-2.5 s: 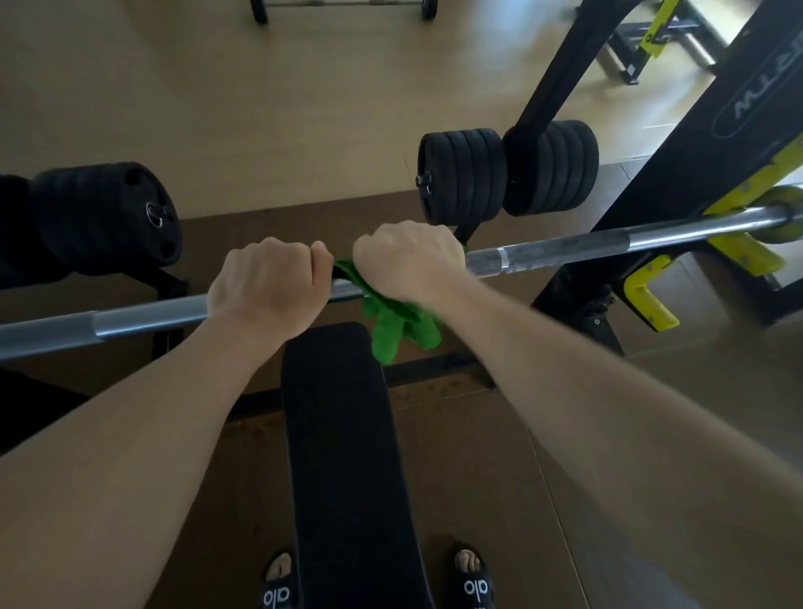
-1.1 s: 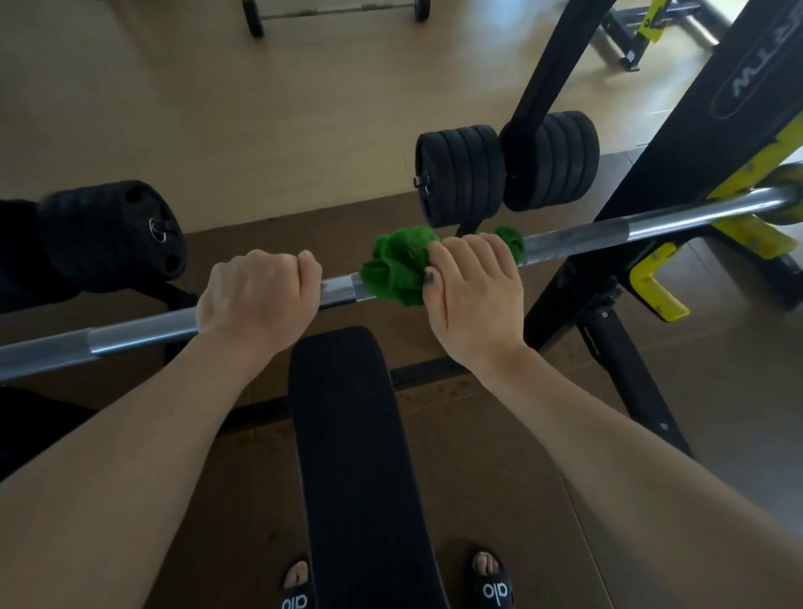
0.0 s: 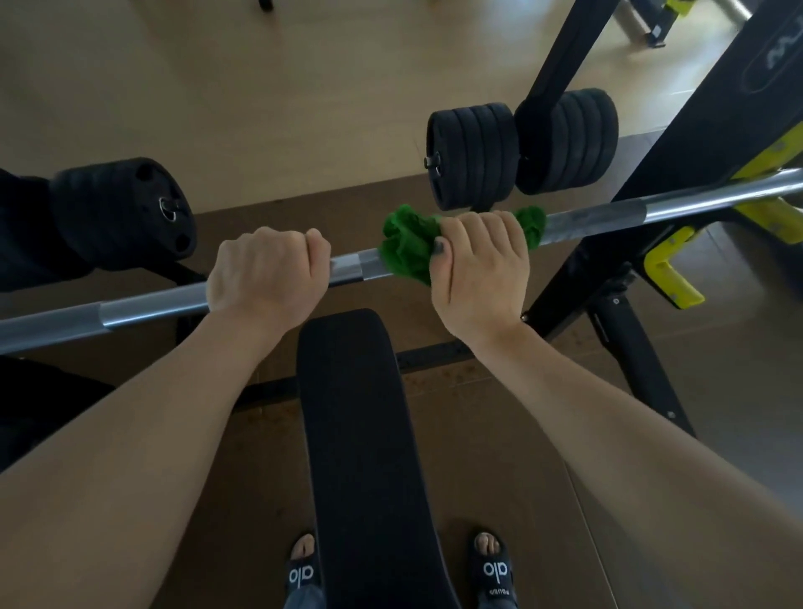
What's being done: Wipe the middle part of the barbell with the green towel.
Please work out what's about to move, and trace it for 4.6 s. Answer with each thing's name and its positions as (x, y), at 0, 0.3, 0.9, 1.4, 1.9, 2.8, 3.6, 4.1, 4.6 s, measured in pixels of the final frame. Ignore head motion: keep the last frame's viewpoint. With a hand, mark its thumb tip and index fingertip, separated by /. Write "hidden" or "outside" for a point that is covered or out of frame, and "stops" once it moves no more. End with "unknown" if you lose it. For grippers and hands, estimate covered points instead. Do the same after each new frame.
green towel: (427, 241) (452, 272) (457, 213) (458, 267) (439, 240) (503, 278) (497, 219) (522, 266) (511, 215)
left hand: (313, 224)/(294, 281) (318, 223)/(294, 283) (313, 226)/(294, 282) (317, 226)/(295, 284) (314, 226)/(293, 283) (427, 175)/(406, 246) (431, 188)/(407, 243) (434, 191)/(413, 245) (433, 191)/(413, 246)
right hand: (446, 228)/(445, 238) (435, 212)/(459, 231) (469, 232)/(464, 231) (445, 199)/(475, 241) (462, 193)/(475, 241) (472, 216)/(491, 236) (507, 221)/(500, 230) (492, 229)/(506, 241) (521, 233)/(516, 222)

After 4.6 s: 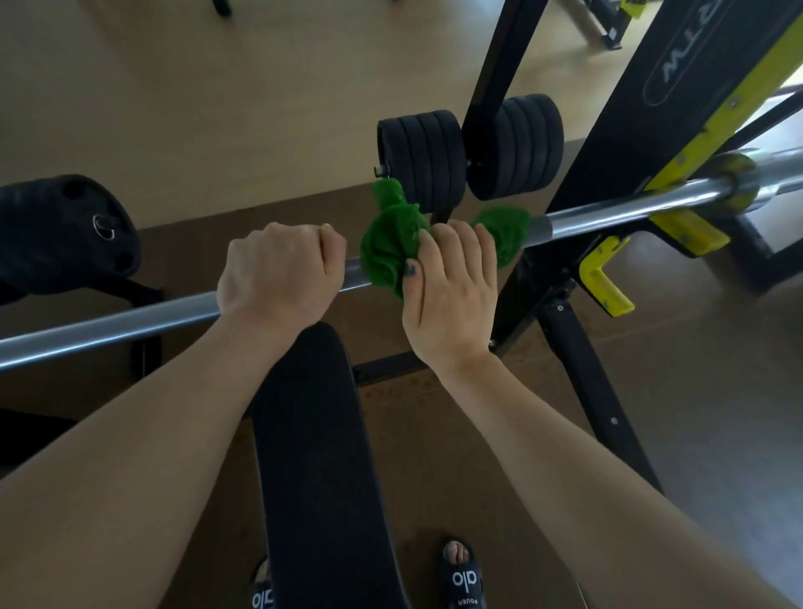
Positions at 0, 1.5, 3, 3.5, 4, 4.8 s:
green towel: (414, 236) (494, 239) (458, 269) (439, 249) (457, 286) (443, 284)
left hand: (326, 215)/(313, 272) (319, 218)/(309, 275) (317, 221)/(307, 274) (320, 224)/(307, 275) (318, 223)/(312, 275) (305, 220)/(304, 270)
right hand: (421, 255)/(423, 242) (527, 213)/(524, 217) (461, 203)/(465, 215) (438, 254)/(442, 236) (422, 206)/(444, 239) (430, 205)/(451, 248)

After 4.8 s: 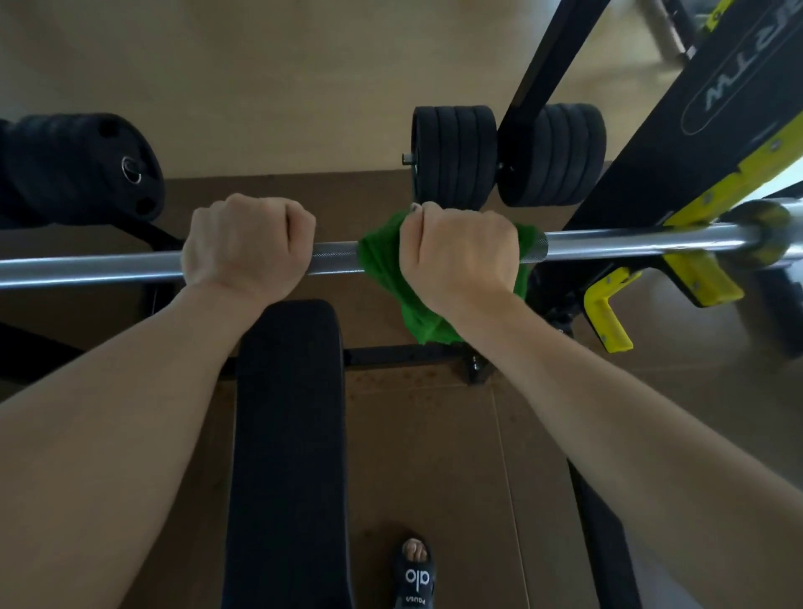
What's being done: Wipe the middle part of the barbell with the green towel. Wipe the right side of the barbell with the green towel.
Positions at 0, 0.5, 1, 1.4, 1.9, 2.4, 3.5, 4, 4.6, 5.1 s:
green towel: (420, 286) (430, 297) (505, 253) (398, 273) (473, 258) (549, 238) (777, 236) (802, 220) outside outside
left hand: (289, 196)/(280, 247) (288, 194)/(278, 250) (290, 196)/(278, 256) (291, 196)/(278, 251) (407, 178)/(396, 221) (487, 183)/(465, 229) (721, 174)/(687, 198) outside outside outside/(777, 208)
right hand: (420, 202)/(436, 250) (405, 204)/(428, 248) (530, 193)/(536, 239) (398, 203)/(415, 253) (497, 211)/(513, 238) (580, 210)/(563, 233) outside outside/(772, 206) outside outside

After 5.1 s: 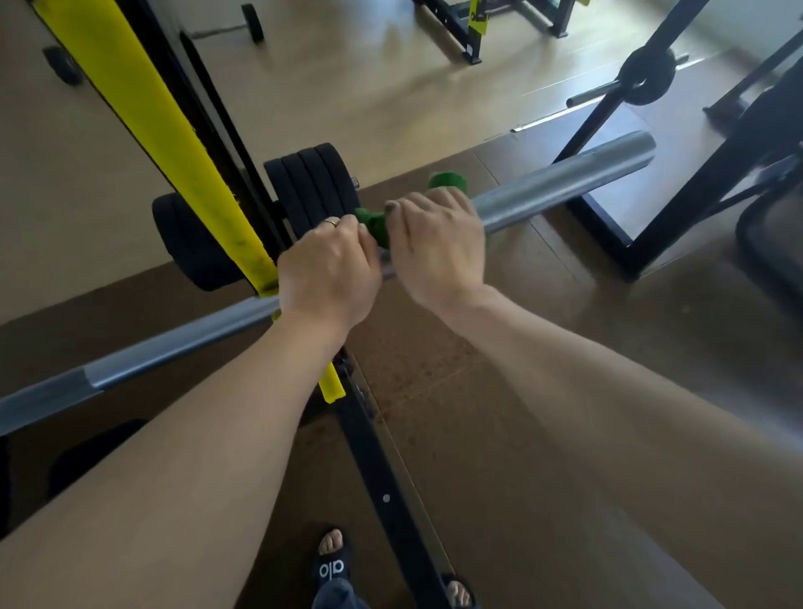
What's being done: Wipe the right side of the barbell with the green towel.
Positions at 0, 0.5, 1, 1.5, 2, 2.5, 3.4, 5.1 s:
green towel: (386, 221) (374, 225) (559, 158) (446, 199) (588, 145) (505, 184) (431, 261) hidden
left hand: (361, 220)/(351, 241) (349, 217)/(345, 249) (355, 218)/(347, 255) (354, 222)/(343, 251) (358, 226)/(348, 246) (352, 221)/(349, 246) (343, 217)/(343, 237) (351, 225)/(345, 242)
right hand: (392, 205)/(396, 230) (383, 216)/(396, 236) (589, 126)/(582, 160) (454, 181)/(457, 209) (617, 115)/(615, 147) (488, 159)/(490, 202) (384, 205)/(410, 228) unknown

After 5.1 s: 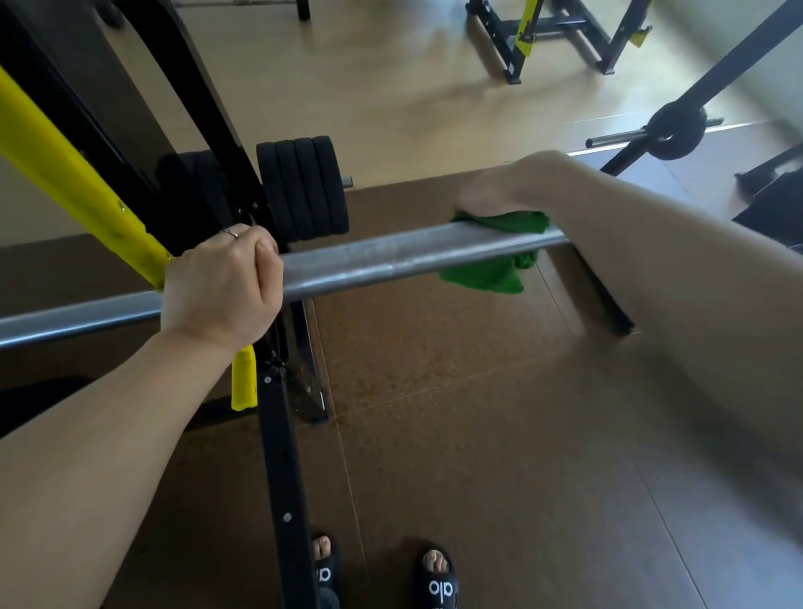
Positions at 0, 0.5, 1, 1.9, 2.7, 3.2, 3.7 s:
green towel: hidden (490, 264) (552, 192) (306, 250) (203, 478) (202, 539) (246, 588)
left hand: (262, 237)/(267, 252) (261, 239)/(265, 253) (260, 236)/(265, 253) (245, 235)/(271, 249) (207, 404)/(224, 395) (216, 454)/(206, 478) (208, 554)/(203, 546)

